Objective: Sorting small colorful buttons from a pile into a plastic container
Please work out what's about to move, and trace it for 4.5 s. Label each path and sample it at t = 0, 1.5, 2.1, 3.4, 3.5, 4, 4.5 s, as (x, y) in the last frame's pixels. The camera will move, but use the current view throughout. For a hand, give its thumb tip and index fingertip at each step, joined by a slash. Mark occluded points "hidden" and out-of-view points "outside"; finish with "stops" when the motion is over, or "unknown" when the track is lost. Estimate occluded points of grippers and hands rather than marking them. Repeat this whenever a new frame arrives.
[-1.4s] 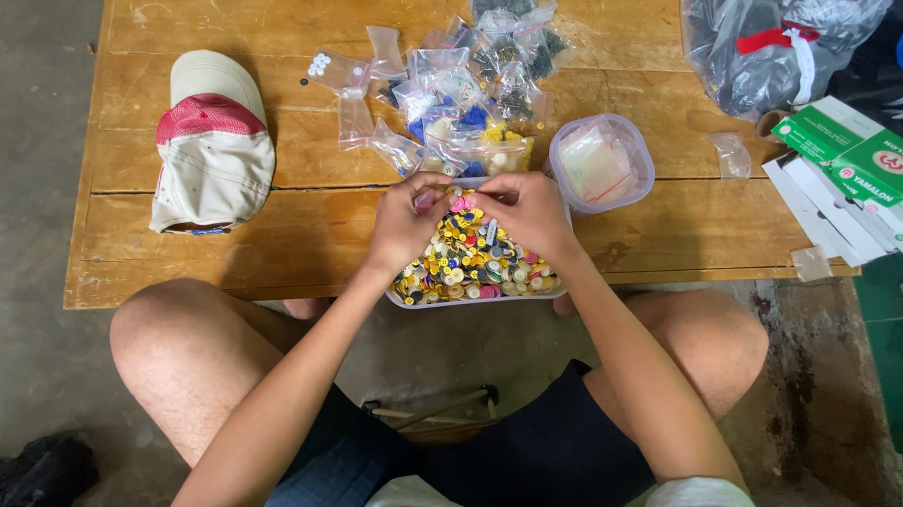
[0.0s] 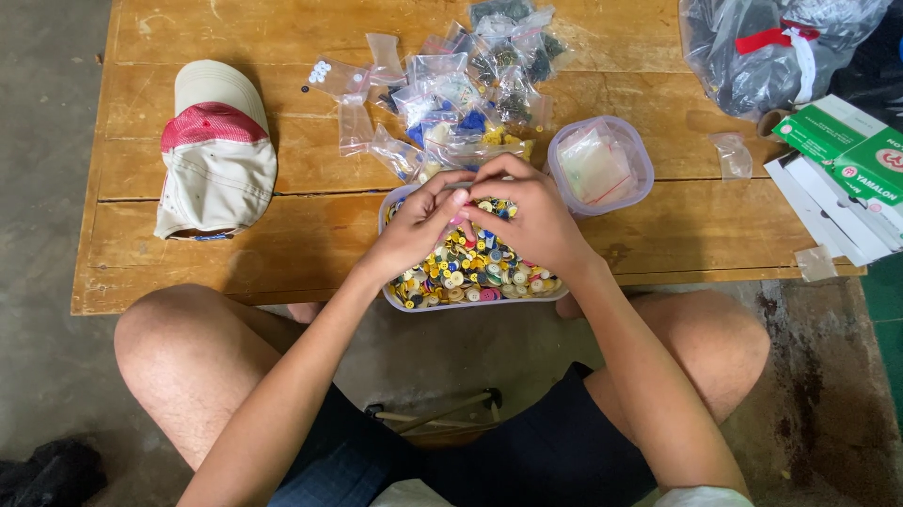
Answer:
small clear zip bag for pink buttons: (450, 201) (454, 211) (482, 284) (441, 225) (441, 223) (459, 264) (447, 243)
bunch of pink buttons: hidden hidden hidden (465, 217) (463, 216) (484, 192) (492, 245)
left hand: (462, 193)/(479, 178) (469, 230)/(465, 189) (474, 279)/(501, 275) (446, 244)/(450, 210) (447, 241)/(449, 208) (452, 273)/(479, 248) (431, 254)/(455, 244)
right hand: (467, 208)/(461, 197) (471, 196)/(458, 186) (542, 245)/(537, 244) (470, 227)/(457, 210) (469, 222)/(459, 208) (482, 200)/(476, 197) (499, 250)/(485, 244)

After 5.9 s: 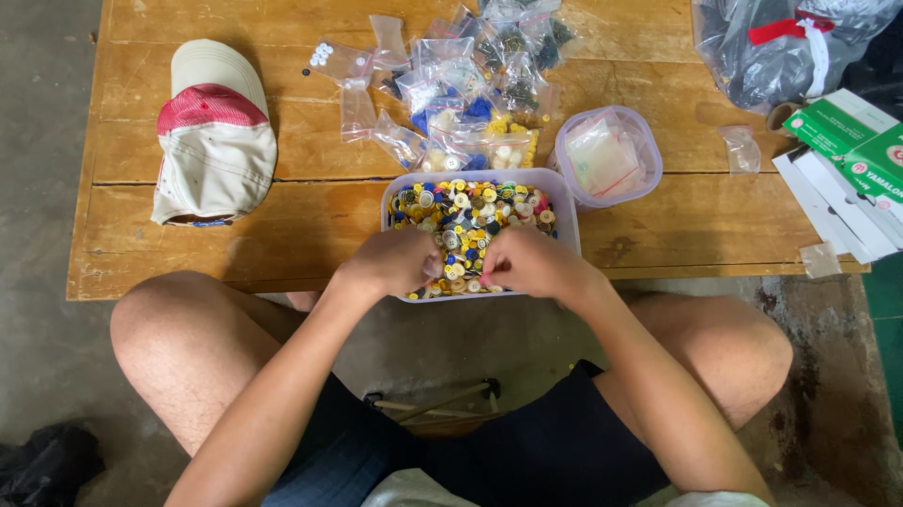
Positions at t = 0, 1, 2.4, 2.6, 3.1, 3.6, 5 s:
small clear zip bag for pink buttons: (430, 265) (438, 210) (443, 215) (433, 213) (438, 215) (451, 206) (430, 267)
bunch of pink buttons: (487, 280) (482, 194) (462, 212) (449, 212) (440, 216) (449, 213) hidden
left hand: (428, 276)/(436, 276) (445, 193)/(464, 188) (477, 229)/(473, 221) (473, 225)/(463, 225) (473, 237)/(472, 213) (475, 237)/(459, 189) (410, 261)/(436, 252)
right hand: (488, 282)/(481, 278) (491, 202)/(485, 189) (463, 214)/(452, 195) (455, 220)/(440, 201) (454, 220)/(438, 210) (465, 209)/(458, 210) (512, 231)/(501, 227)

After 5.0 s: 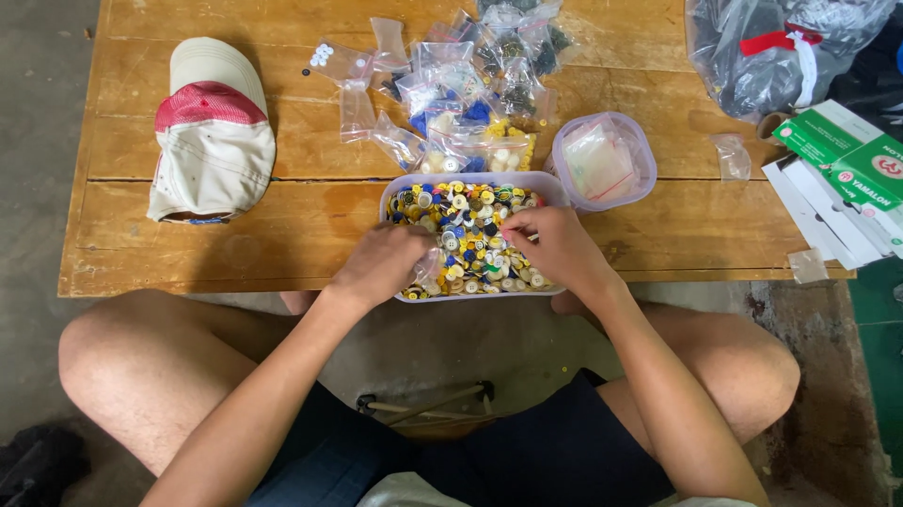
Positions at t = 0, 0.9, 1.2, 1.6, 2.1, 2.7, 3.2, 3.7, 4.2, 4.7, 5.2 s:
small clear zip bag for pink buttons: (427, 268) (429, 217) (432, 215) (441, 218) (446, 222) (440, 218) (431, 210) (429, 208) (436, 222) (428, 211) (443, 227)
bunch of pink buttons: hidden hidden hidden hidden hidden hidden hidden (499, 211) (486, 223) (496, 228) (491, 236)
left hand: (408, 262)/(434, 253) (416, 229)/(437, 202) (413, 222)/(438, 189) (418, 228)/(441, 207) (434, 232)/(453, 208) (451, 233)/(459, 210) (438, 218)/(447, 205) (418, 213)/(438, 202) (421, 220)/(442, 211) (430, 222)/(443, 205) (441, 236)/(457, 226)
right hand: (510, 233)/(498, 229) (431, 269)/(426, 272) (487, 228)/(476, 217) (533, 219)/(533, 198) (508, 226)/(503, 219) (478, 218)/(474, 205) (475, 217)/(471, 203) (494, 209)/(484, 206) (482, 227)/(473, 222) (491, 234)/(484, 230) (487, 241)/(480, 234)

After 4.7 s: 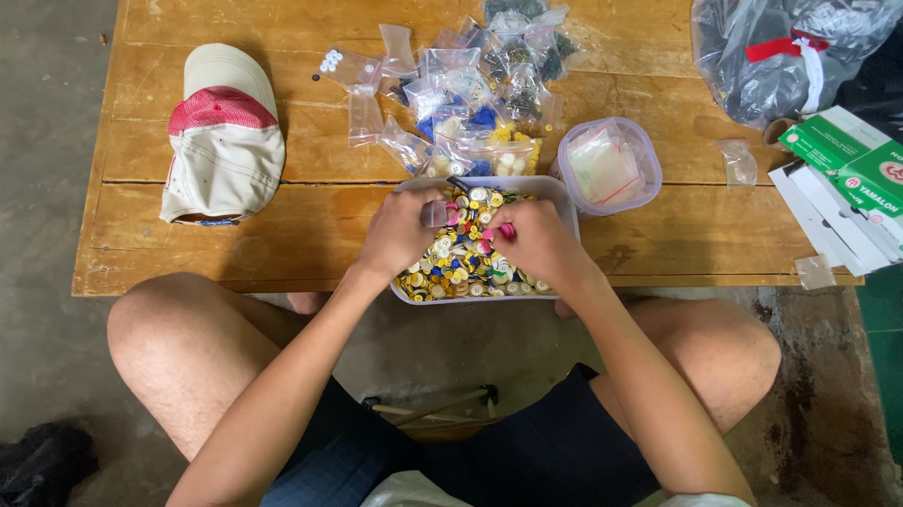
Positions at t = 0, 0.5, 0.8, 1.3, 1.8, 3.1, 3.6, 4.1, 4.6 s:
small clear zip bag for pink buttons: (433, 214) (448, 230) (440, 217) (447, 219) (437, 201) (448, 208) (415, 185) (399, 179) (447, 219)
bunch of pink buttons: (501, 231) (495, 239) (472, 218) (474, 213) (494, 207) (450, 208) hidden hidden hidden
pink button: hidden hidden hidden hidden hidden hidden (417, 264) (459, 225) hidden
left hand: (435, 225)/(448, 208) (446, 239)/(462, 229) (461, 215)/(469, 209) (470, 215)/(479, 197) (472, 210)/(463, 178) (465, 220)/(455, 183) (421, 156)/(397, 148) (385, 150)/(392, 139) (456, 233)/(451, 209)
right hand: (495, 237)/(488, 233) (491, 244)/(485, 237) (483, 226)/(477, 214) (496, 200)/(471, 205) (500, 200)/(479, 194) (471, 205)/(450, 176) (439, 253)/(429, 244) (460, 229)/(456, 227) (514, 238)/(513, 238)

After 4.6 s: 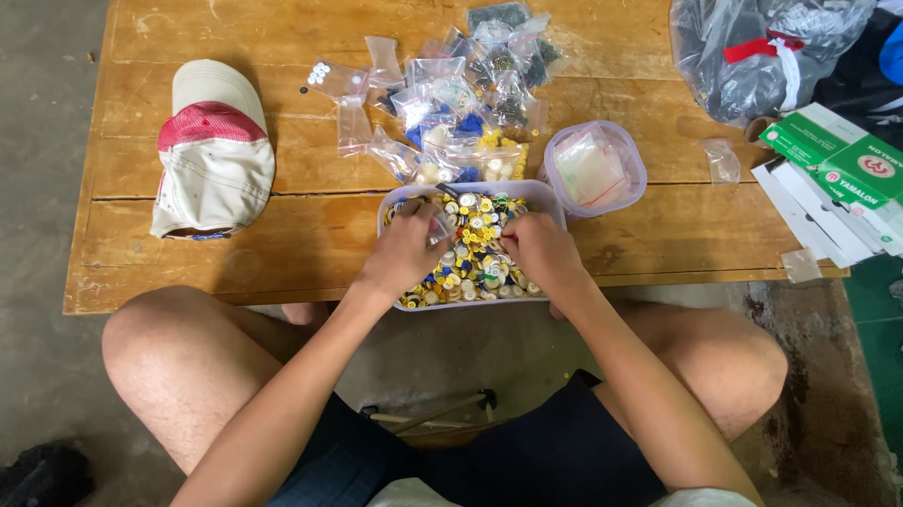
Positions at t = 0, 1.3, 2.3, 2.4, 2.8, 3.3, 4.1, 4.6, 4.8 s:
small clear zip bag for pink buttons: (439, 227) (429, 213) (436, 226) (437, 225) (432, 230) (440, 222) (429, 220) (419, 215) (422, 211)
pink button: hidden (442, 205) (443, 227) (439, 227) hidden hidden hidden hidden hidden
left hand: (448, 240)/(442, 217) (458, 224)/(459, 219) (468, 243)/(466, 237) (468, 241)/(467, 235) (437, 240)/(435, 235) (462, 229)/(457, 230) (459, 236)/(455, 228) (452, 225)/(451, 221) (454, 223)/(454, 214)
right hand: (505, 244)/(505, 244) (461, 210)/(435, 191) (459, 220)/(449, 213) (462, 215)/(446, 208) (507, 228)/(507, 209) (490, 226)/(488, 212) (462, 221)/(464, 209) (471, 229)/(465, 217) (472, 222)/(462, 215)

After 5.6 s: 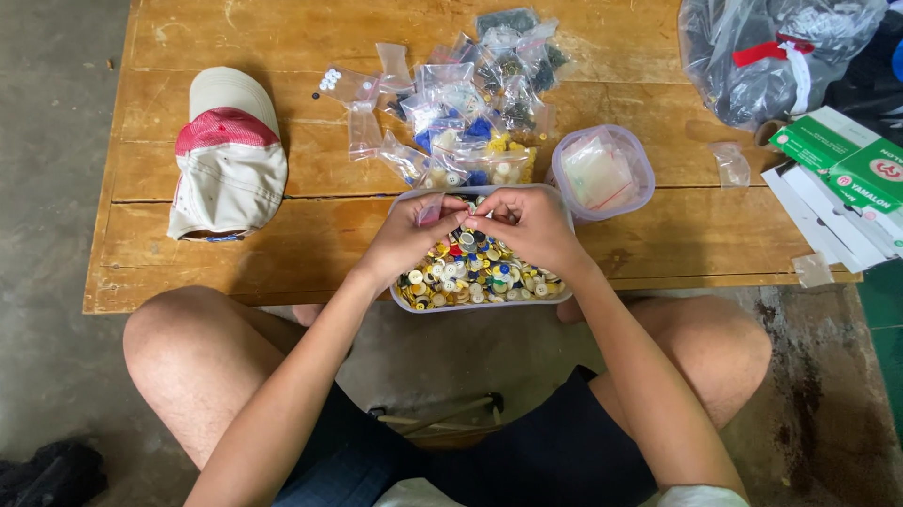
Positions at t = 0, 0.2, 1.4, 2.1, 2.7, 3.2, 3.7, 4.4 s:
small clear zip bag for pink buttons: (427, 213) (427, 214) (433, 216) (448, 215) (419, 187) (402, 174) (392, 179) (404, 190)
pink button: (471, 210) (470, 208) (466, 201) (451, 220) hidden hidden hidden hidden
left hand: (467, 216)/(468, 205) (465, 215)/(468, 206) (470, 225)/(471, 218) (476, 237)/(474, 216) (447, 202)/(437, 183) (417, 173)/(419, 176) (390, 163)/(408, 174) (414, 173)/(426, 182)
right hand: (473, 223)/(475, 215) (472, 224)/(473, 217) (476, 201)/(474, 194) (467, 212)/(462, 211) (472, 212)/(465, 204) (424, 262)/(419, 228) (436, 276)/(429, 252) (453, 236)/(447, 225)

